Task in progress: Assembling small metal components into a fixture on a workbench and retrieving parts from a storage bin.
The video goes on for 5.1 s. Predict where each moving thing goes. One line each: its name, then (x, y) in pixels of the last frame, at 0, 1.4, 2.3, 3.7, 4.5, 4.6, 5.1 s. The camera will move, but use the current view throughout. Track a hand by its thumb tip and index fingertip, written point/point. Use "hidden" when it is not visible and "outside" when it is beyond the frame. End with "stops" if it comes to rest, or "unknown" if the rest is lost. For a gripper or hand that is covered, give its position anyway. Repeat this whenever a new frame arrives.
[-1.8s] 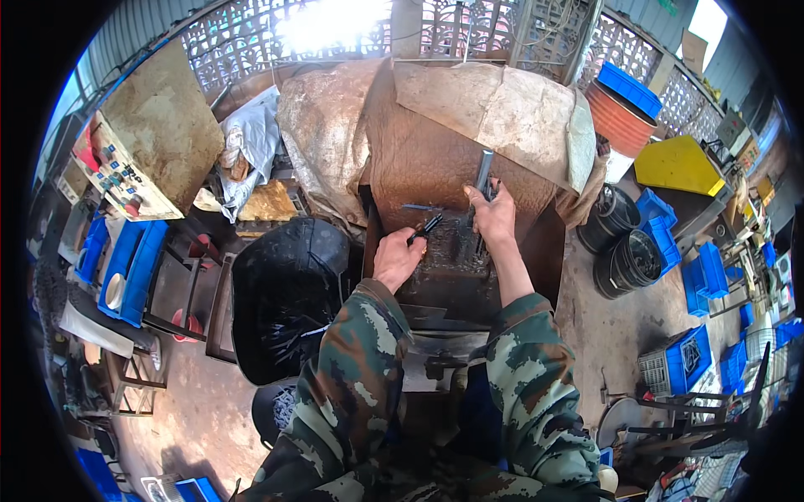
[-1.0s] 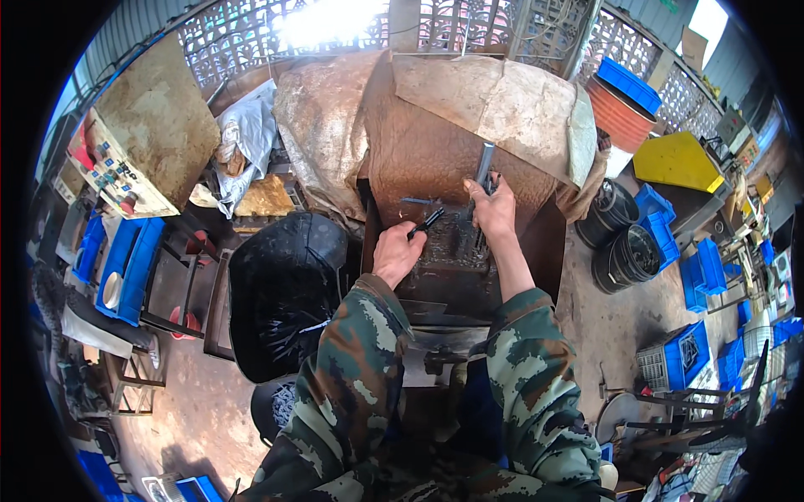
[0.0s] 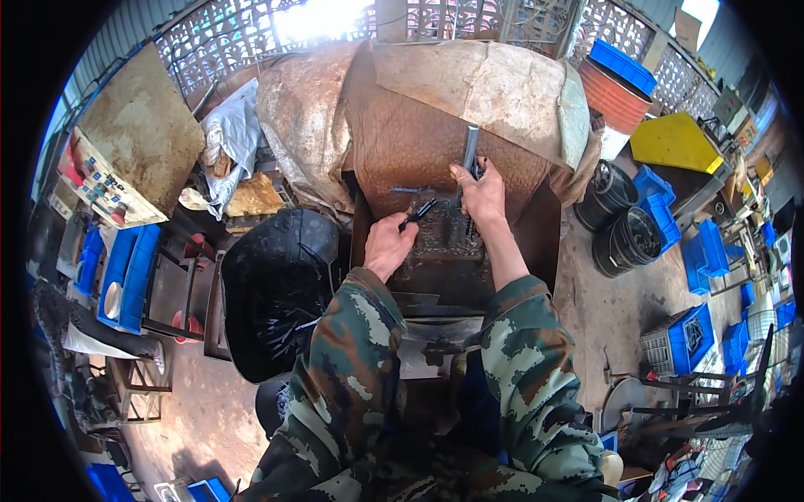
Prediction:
hinged metal fixture with lever handle: (457, 212) (457, 209) (457, 211) (458, 213) (462, 278) (455, 293) (455, 298)
stack of dark metal blades: (477, 188) (477, 188) (480, 187) (477, 185) (475, 286) (460, 310) (493, 272)
dark metal blade blank: (418, 213) (419, 207) (422, 208) (420, 207) (422, 200) (420, 210) (422, 233)
left hand: (414, 225)/(409, 222) (414, 221)/(409, 214) (418, 221)/(413, 217) (416, 222)/(412, 218) (422, 211)/(416, 215) (417, 219)/(413, 215) (418, 246)/(416, 243)
right hand: (452, 168)/(467, 167) (453, 166)/(467, 166) (455, 165)/(468, 165) (451, 166)/(470, 162) (460, 307)/(462, 282) (464, 322)/(453, 298) (465, 300)/(463, 282)

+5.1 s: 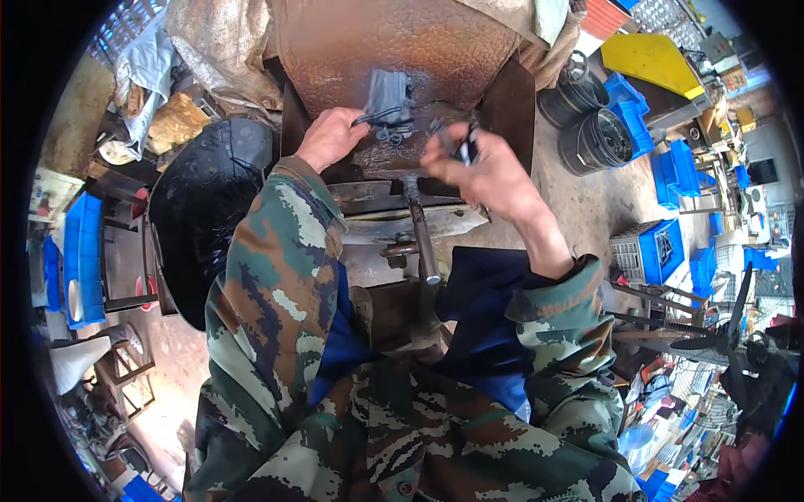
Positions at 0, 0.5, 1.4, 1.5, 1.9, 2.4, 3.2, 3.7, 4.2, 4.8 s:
hinged metal fixture with lever handle: (410, 186) (410, 186) (410, 186) (410, 186) (410, 186) (410, 186) (421, 132) (416, 92) (408, 85) (408, 85)
stack of dark metal blades: (462, 148) (480, 115) (496, 115) (499, 117) (506, 136) (489, 184) (464, 110) (443, 58) (453, 71) (487, 77)
dark metal blade blank: (373, 117) (418, 75) (380, 122) (380, 127) (393, 125) (389, 110) (351, 61) (372, 64) (377, 70) (405, 64)
ground metal blade: (393, 124) (436, 89) (463, 104) (479, 105) hidden hidden hidden hidden hidden hidden
left hand: (369, 131)/(366, 128) (428, 97)/(436, 110) (369, 132)/(373, 129) (367, 136)/(375, 132) (381, 132)/(381, 125) (378, 121)/(375, 117) (347, 74)/(352, 75) (372, 75)/(384, 79) (381, 84)/(396, 85) (427, 66)/(430, 76)
right hand: (429, 184)/(425, 162) (455, 84)/(462, 82) (488, 84)/(486, 86) (496, 90)/(493, 91) (501, 108)/(502, 103) (467, 189)/(467, 180) (420, 107)/(427, 100) (413, 37)/(424, 38) (449, 37)/(457, 41) (470, 49)/(492, 48)

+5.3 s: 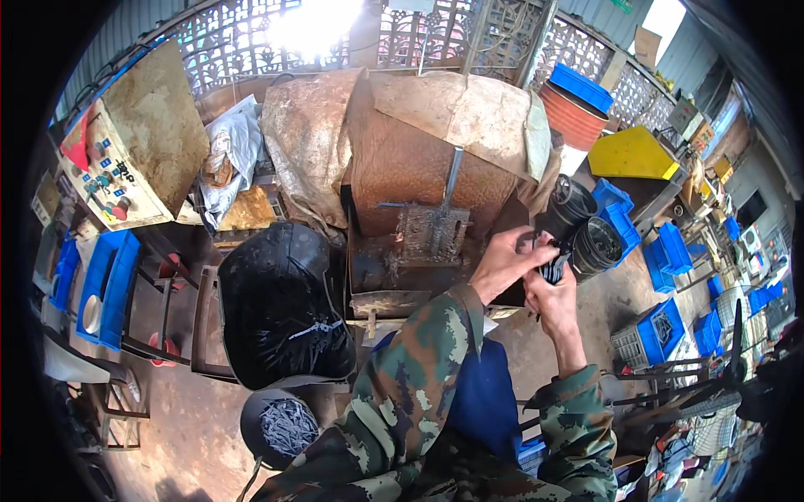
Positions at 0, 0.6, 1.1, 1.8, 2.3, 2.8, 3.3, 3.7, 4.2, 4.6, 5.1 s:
stack of dark metal blades: (549, 260) (547, 291) (543, 296) (626, 470) (597, 450) (578, 447) (589, 446) (608, 467) outside outside outside
dark metal blade blank: (536, 238) (540, 246) (542, 253) (504, 228) (476, 217) (467, 217) (465, 214) (449, 202) (435, 194) stops
left hand: (552, 252)/(546, 243) (556, 278)/(555, 278) (553, 276)/(553, 275) (500, 239)/(502, 241) (472, 227)/(475, 229) (463, 228)/(466, 230) (463, 225)/(466, 227) (445, 215)/(450, 214) (430, 207)/(434, 206) stops
right hand: (526, 272)/(534, 258) (528, 320)/(537, 291) (541, 330)/(541, 339) (625, 487)/(625, 487) (598, 462)/(600, 467) (576, 461)/(575, 460) (590, 458)/(586, 460) (602, 483)/(601, 489) outside outside outside

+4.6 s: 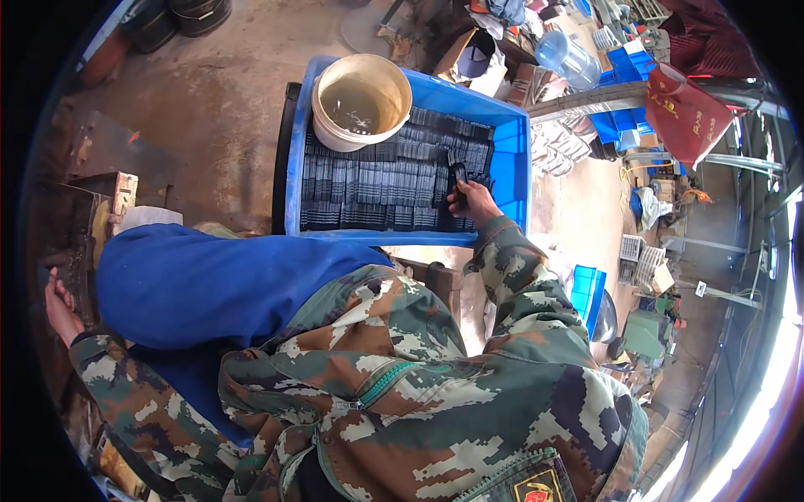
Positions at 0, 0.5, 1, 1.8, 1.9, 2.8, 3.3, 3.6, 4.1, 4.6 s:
left hand: (52, 278)/(54, 266) (51, 278)/(53, 267) (51, 272)/(53, 262) (53, 295)/(51, 282) (55, 289)/(53, 277) unknown
right hand: (458, 181)/(456, 189) (453, 180)/(461, 181) (452, 176)/(463, 169) (390, 90)/(395, 67) (309, 92)/(307, 63) unknown

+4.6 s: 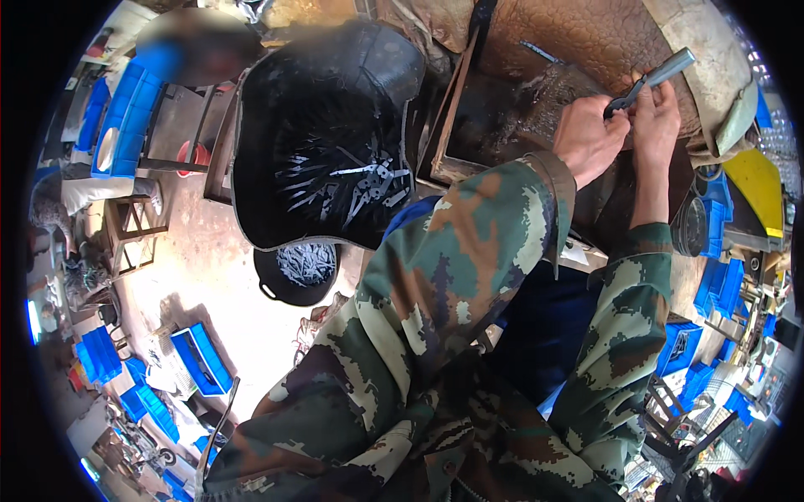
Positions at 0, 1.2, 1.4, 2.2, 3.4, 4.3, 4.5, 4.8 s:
hinged metal fixture with lever handle: (572, 103) (593, 231) (593, 231) (593, 231) (593, 231) (609, 151) (606, 127) (605, 119)
dark metal blade blank: (624, 99) (555, 123) (575, 119) (561, 125) hidden hidden hidden hidden
ground metal blade: hidden (568, 146) (587, 124) (625, 174) (622, 211) (664, 145) (663, 111) (666, 109)
left hand: (625, 117)/(625, 122) (542, 128)/(538, 121) (555, 119)/(548, 116) (545, 124)/(547, 123) (548, 113)/(542, 107) (591, 95)/(589, 89) (588, 96)/(587, 90) (548, 57)/(553, 52)
right hand: (640, 80)/(643, 77) (613, 214)/(610, 196) (621, 184)/(621, 167) (646, 179)/(639, 165) (613, 218)/(607, 204) (644, 124)/(648, 119) (648, 85)/(649, 85) (648, 78)/(647, 78)

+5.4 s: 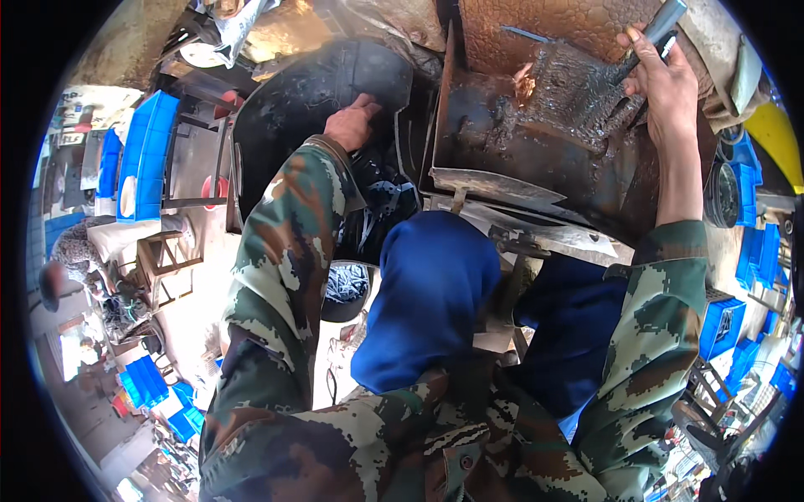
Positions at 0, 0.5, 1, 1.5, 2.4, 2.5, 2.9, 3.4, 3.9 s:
hinged metal fixture with lever handle: (601, 87) (601, 90) (598, 91) (599, 91) (600, 91) (601, 91) (605, 93) (611, 92) (618, 99)
ground metal blade: (657, 60) (657, 66) (655, 62) (656, 59) (655, 56) (655, 55) (657, 58) (649, 55) (644, 48)
handful of metal blade blanks: hidden hidden hidden (371, 175) (374, 181) (381, 184) (372, 178) (428, 122) (629, 2)
left hand: (366, 128)/(379, 108) (359, 131)/(363, 121) (328, 141)/(326, 126) (357, 188)/(361, 170) (358, 193)/(365, 180) (367, 196)/(374, 185) (364, 184)/(364, 178) (414, 111)/(420, 136) (624, 22)/(632, 47)
right hand: (636, 34)/(634, 28) (635, 29)/(634, 29) (635, 31)/(629, 25) (633, 29)/(630, 24) (634, 29)/(630, 23) (634, 30)/(631, 24) (636, 30)/(630, 24) (624, 26)/(623, 26) (619, 28)/(624, 33)

